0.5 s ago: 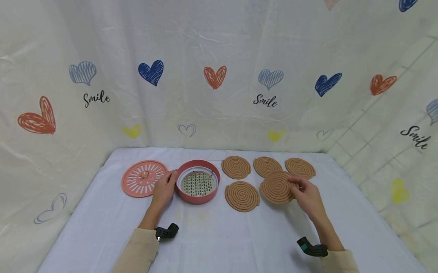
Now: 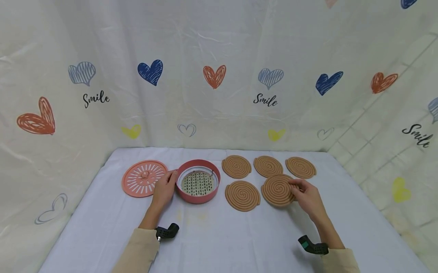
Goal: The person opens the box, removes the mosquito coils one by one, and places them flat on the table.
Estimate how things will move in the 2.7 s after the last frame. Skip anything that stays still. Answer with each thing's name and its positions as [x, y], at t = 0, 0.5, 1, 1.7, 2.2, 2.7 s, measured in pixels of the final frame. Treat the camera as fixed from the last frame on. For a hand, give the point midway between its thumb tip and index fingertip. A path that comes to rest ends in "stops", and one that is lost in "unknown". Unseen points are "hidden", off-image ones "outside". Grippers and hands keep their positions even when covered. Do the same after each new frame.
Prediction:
right hand: [297, 185] [298, 189] [301, 192] [301, 191] [298, 187] [290, 179]

